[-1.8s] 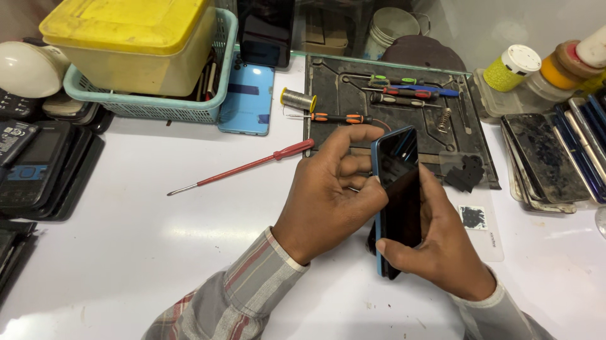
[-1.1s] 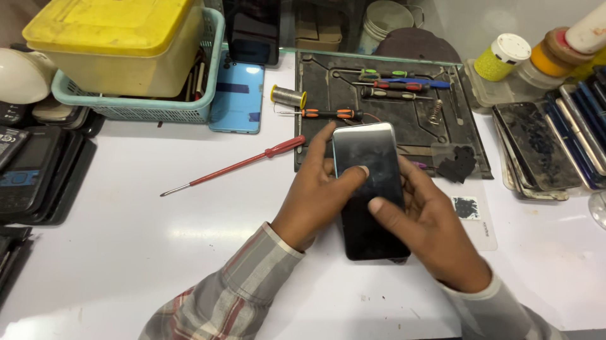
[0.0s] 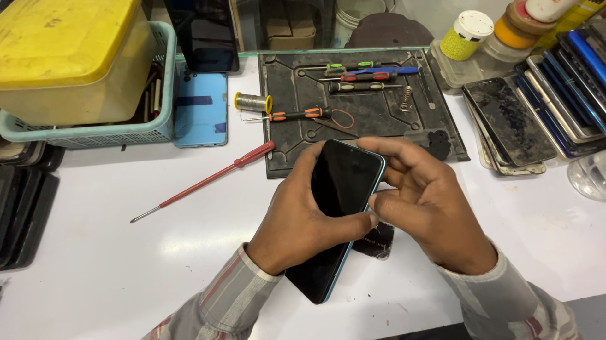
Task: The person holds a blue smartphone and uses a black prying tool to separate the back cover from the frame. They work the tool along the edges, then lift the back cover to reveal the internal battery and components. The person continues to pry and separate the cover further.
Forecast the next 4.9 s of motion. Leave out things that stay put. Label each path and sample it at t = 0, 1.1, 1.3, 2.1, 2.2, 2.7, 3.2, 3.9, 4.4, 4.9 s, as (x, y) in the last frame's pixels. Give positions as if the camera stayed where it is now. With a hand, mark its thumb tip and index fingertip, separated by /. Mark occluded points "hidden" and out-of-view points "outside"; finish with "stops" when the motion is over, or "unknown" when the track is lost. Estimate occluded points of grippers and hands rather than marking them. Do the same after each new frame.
blue-framed smartphone: (336, 219) (341, 228) (340, 227) (340, 232) (341, 232) (346, 233) (338, 229) (334, 223) (337, 230) (339, 229)
left hand: (371, 224)/(342, 150) (374, 238)/(353, 153) (374, 231)/(351, 147) (369, 237)/(349, 159) (370, 238)/(352, 159) (371, 252)/(361, 169) (370, 230)/(357, 157) (364, 210)/(347, 156) (368, 221)/(357, 166) (371, 224)/(351, 166)
right hand: (379, 203)/(363, 145) (392, 193)/(376, 160) (385, 201)/(372, 157) (387, 190)/(370, 160) (391, 191)/(372, 163) (416, 200)/(389, 183) (408, 194)/(391, 155) (378, 184)/(369, 156) (376, 194)/(361, 148) (378, 193)/(366, 154)

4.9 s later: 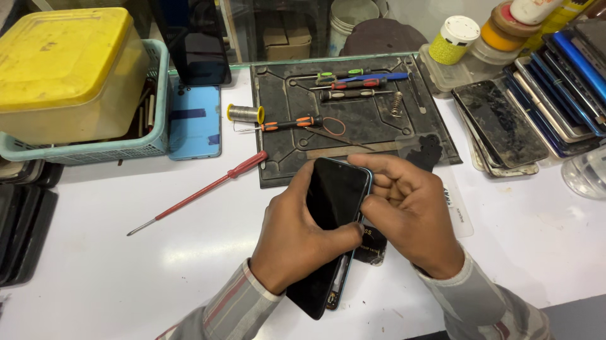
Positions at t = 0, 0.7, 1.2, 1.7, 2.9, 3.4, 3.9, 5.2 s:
blue-framed smartphone: (329, 236) (326, 235) (307, 225) (335, 206) (404, 179) (396, 174) (397, 175) (389, 183)
left hand: (359, 231)/(339, 174) (353, 225)/(345, 176) (303, 187)/(346, 166) (321, 186)/(316, 145) (347, 192)/(351, 179) (365, 218)/(359, 199) (364, 224)/(363, 207) (357, 228)/(366, 195)
right hand: (367, 199)/(355, 161) (365, 195)/(352, 153) (377, 236)/(377, 187) (344, 256)/(340, 214) (468, 147)/(433, 162) (443, 131)/(443, 138) (440, 135)/(447, 127) (419, 137)/(424, 122)

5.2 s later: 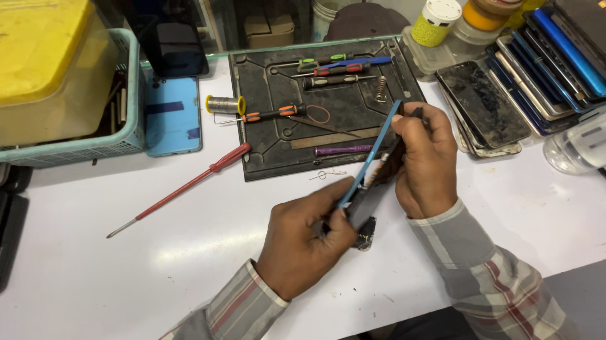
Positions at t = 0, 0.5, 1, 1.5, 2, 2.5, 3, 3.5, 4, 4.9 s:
blue-framed smartphone: (374, 167) (384, 154) (381, 172) (368, 150) (379, 146) (380, 155) (382, 151) (369, 131) (316, 144) (313, 186)
left hand: (344, 214)/(352, 180) (345, 217)/(351, 168) (374, 223)/(366, 208) (366, 224)/(340, 168) (371, 233)/(340, 163) (368, 226)/(358, 189) (372, 232)/(356, 181) (325, 181)/(287, 124) (246, 137)/(243, 112) (255, 146)/(267, 122)
right hand: (402, 119)/(408, 104) (418, 109)/(417, 100) (401, 125)/(398, 101) (414, 118)/(378, 104) (435, 126)/(389, 93) (432, 119)/(389, 103) (436, 114)/(401, 101) (420, 137)/(401, 106) (377, 161)/(346, 134) (354, 187)/(330, 164)

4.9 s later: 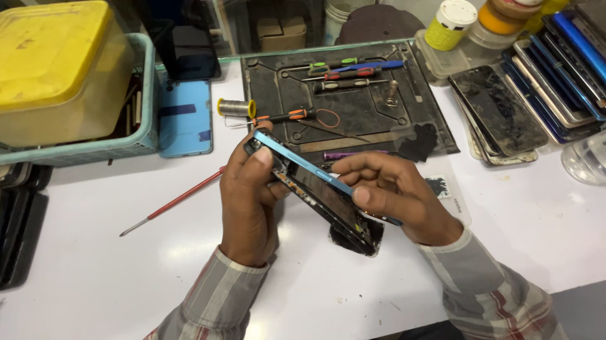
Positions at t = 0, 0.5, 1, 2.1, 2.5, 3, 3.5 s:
blue-framed smartphone: (320, 192) (314, 194) (315, 199) (333, 194) (338, 191) (343, 193) (346, 194)
orange and black screwdriver: (278, 116) (278, 116) (278, 116) (278, 116) (278, 116) (277, 116) (305, 94)
left hand: (262, 151)/(275, 126) (253, 156)/(276, 137) (260, 162)/(276, 134) (276, 146)/(293, 143) (289, 152)/(293, 140) (290, 151)/(295, 142) (294, 159)/(293, 142)
right hand: (361, 194)/(338, 170) (355, 194)/(339, 181) (352, 200)/(344, 185) (372, 154)/(359, 147) (342, 195)/(336, 166) (303, 112)/(300, 96) (318, 98)/(320, 85)

